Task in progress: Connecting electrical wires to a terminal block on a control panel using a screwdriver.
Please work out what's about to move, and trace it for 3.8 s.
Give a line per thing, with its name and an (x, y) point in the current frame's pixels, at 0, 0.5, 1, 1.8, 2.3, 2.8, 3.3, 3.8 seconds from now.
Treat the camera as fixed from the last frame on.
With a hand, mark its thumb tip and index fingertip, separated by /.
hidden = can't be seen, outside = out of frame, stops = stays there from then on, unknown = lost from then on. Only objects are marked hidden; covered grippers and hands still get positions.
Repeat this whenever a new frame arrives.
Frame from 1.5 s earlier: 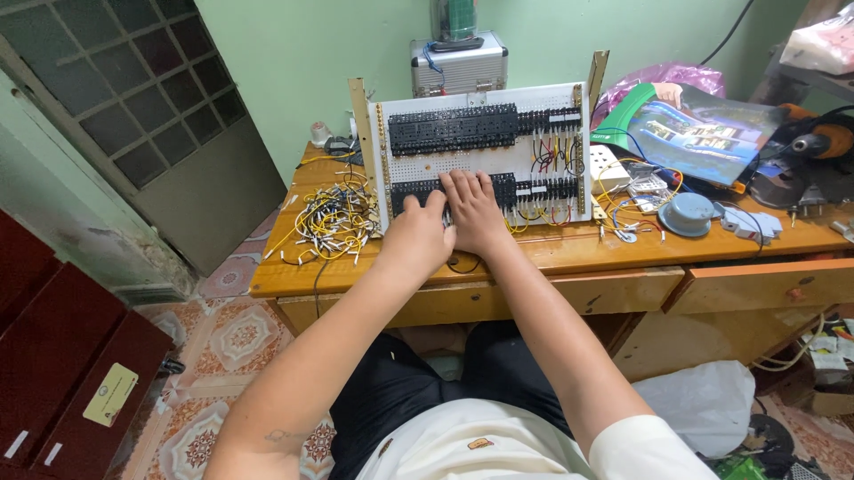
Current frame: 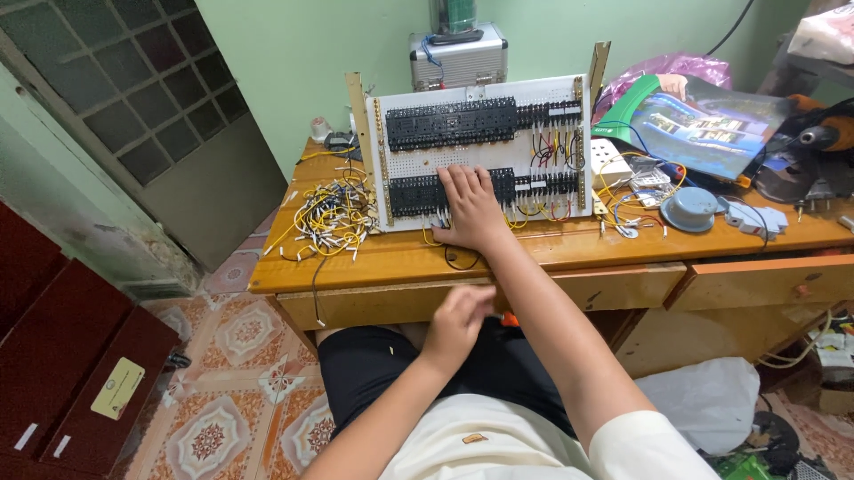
orange and blue screwdriver: (510, 320) (503, 333) (470, 335) (438, 324) (415, 316) (427, 150) (433, 130) (437, 145)
left hand: (485, 307)/(495, 291) (488, 347)/(482, 342) (467, 359)/(467, 345) unknown
right hand: (438, 230)/(440, 171) (442, 232)/(442, 173) (425, 241)/(439, 170) (434, 302)/(442, 247) (443, 289)/(449, 228) (450, 156)/(454, 94) (452, 154)/(453, 99) (442, 181)/(444, 129)

